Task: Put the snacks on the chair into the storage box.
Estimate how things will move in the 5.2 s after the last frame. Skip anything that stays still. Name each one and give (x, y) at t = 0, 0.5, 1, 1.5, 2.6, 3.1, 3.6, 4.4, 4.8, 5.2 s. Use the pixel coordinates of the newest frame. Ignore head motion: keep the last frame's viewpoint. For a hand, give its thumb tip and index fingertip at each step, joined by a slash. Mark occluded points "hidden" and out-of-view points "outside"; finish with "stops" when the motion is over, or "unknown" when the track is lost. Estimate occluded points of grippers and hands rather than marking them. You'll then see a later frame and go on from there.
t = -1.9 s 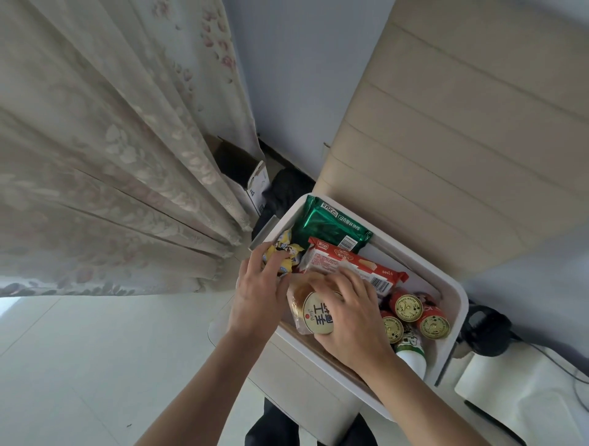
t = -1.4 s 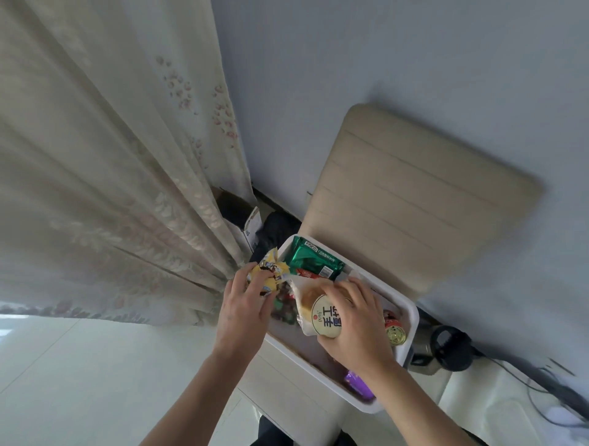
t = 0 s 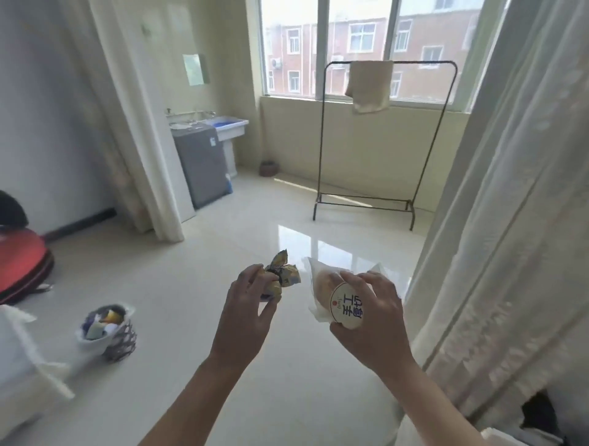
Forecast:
small yellow snack packet: (279, 275) outside outside hidden hidden hidden hidden hidden hidden hidden
wrapped bread with round label: (341, 296) (37, 356) outside outside hidden hidden hidden outside outside hidden
left hand: (275, 296)/(278, 281) outside outside unknown
right hand: (338, 324)/(344, 274) outside outside unknown

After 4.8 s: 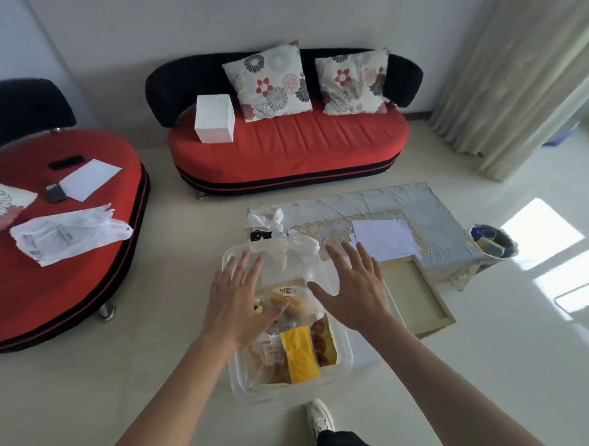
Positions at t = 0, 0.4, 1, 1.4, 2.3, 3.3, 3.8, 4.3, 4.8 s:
left hand: (285, 296)/(259, 250) (351, 307)/(337, 237) outside unknown
right hand: (310, 281)/(330, 243) (400, 322)/(444, 278) outside unknown

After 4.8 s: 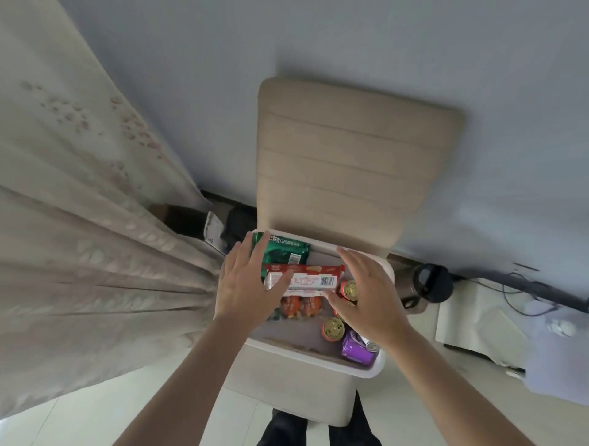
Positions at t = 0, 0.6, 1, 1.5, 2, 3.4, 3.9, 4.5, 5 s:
green biscuit packet: (282, 252) (282, 252) (285, 250) (279, 248) (258, 240) hidden hidden hidden hidden
left hand: (290, 267)/(264, 229) (305, 252)/(281, 226) (305, 254)/(282, 228) (298, 251)/(279, 227) (286, 244)/(260, 215) unknown
right hand: (326, 288)/(339, 247) (313, 284)/(314, 258) (315, 282)/(310, 262) (317, 281)/(309, 265) (332, 284)/(320, 261) unknown

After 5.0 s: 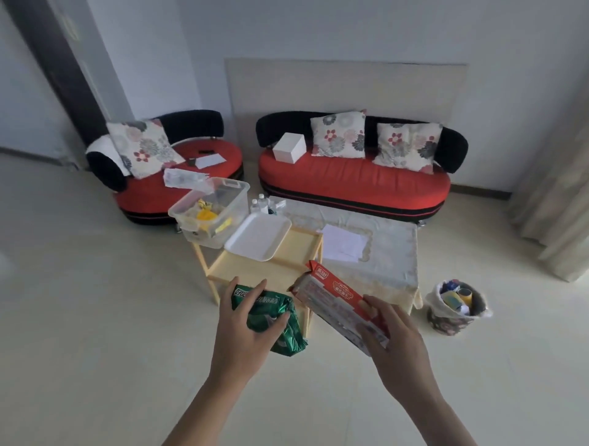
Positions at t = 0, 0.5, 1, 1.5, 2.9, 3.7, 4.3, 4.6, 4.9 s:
green biscuit packet: (268, 317) (210, 263) (161, 227) (159, 202) (197, 203) (197, 203) (197, 203) hidden hidden
red and white biscuit packet: (339, 307) (275, 241) (225, 216) (213, 197) (213, 203) (213, 203) (213, 203) hidden hidden
left hand: (285, 316)/(266, 280) (220, 250)/(200, 231) (164, 215)/(152, 198) (161, 190)/(153, 176) (189, 186)/(194, 177) (185, 170)/(198, 156) (216, 195)/(242, 175) (222, 252)/(265, 229) (226, 347)/(289, 328)
right hand: (361, 330)/(364, 301) (288, 242)/(288, 223) (223, 215)/(225, 201) (208, 194)/(211, 181) (198, 191)/(215, 190) (192, 172)/(214, 166) (219, 201)/(249, 202) (222, 277)/(255, 296) (169, 409)/outside

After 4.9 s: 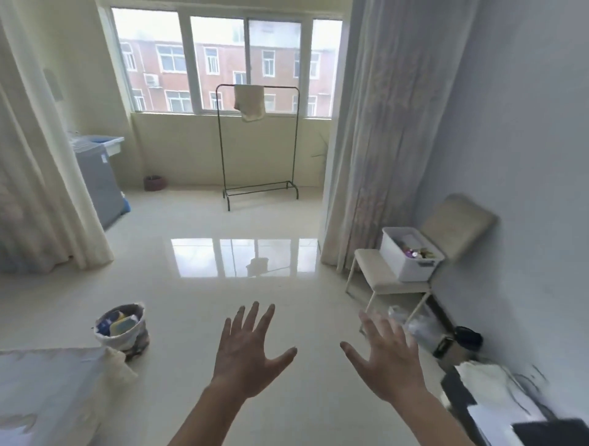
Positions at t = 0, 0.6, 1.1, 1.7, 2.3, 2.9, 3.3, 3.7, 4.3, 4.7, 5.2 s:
left hand: (295, 344)/(271, 297) (362, 256)/(353, 230) (367, 233)/(363, 214) (388, 190)/(383, 180) (382, 181)/(383, 173) (388, 193)/(391, 187) (403, 204)/(409, 198) (404, 225)/(409, 222) (402, 239)/(406, 238) stops
right hand: (348, 342)/(361, 309) (400, 266)/(421, 257) (393, 237)/(410, 235) (410, 197)/(423, 195) (401, 191)/(415, 188) (399, 202)/(411, 202) (409, 209)/(421, 210) (406, 226)/(416, 229) (403, 239)/(413, 242) (402, 246)/(410, 245) (402, 246)/(410, 244)

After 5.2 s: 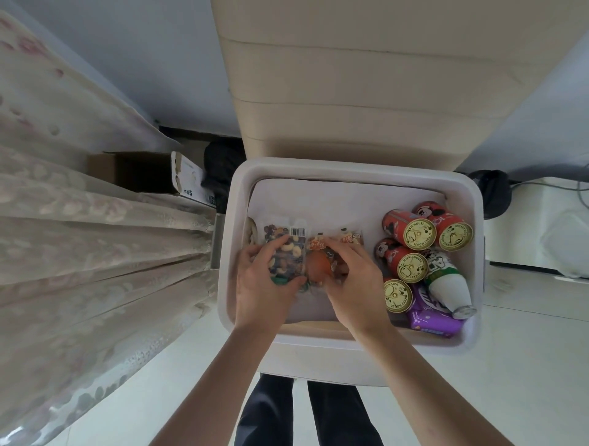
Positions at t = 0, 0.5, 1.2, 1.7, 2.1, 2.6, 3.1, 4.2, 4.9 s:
clear and green mixed nut packet: (284, 254) (280, 223) hidden hidden hidden hidden hidden hidden hidden
orange nut packet: (321, 260) (359, 237) hidden hidden hidden hidden hidden hidden hidden
left hand: (304, 279)/(291, 235) (310, 260)/(285, 197) unknown
right hand: (324, 273)/(323, 239) (369, 256)/(376, 205) unknown

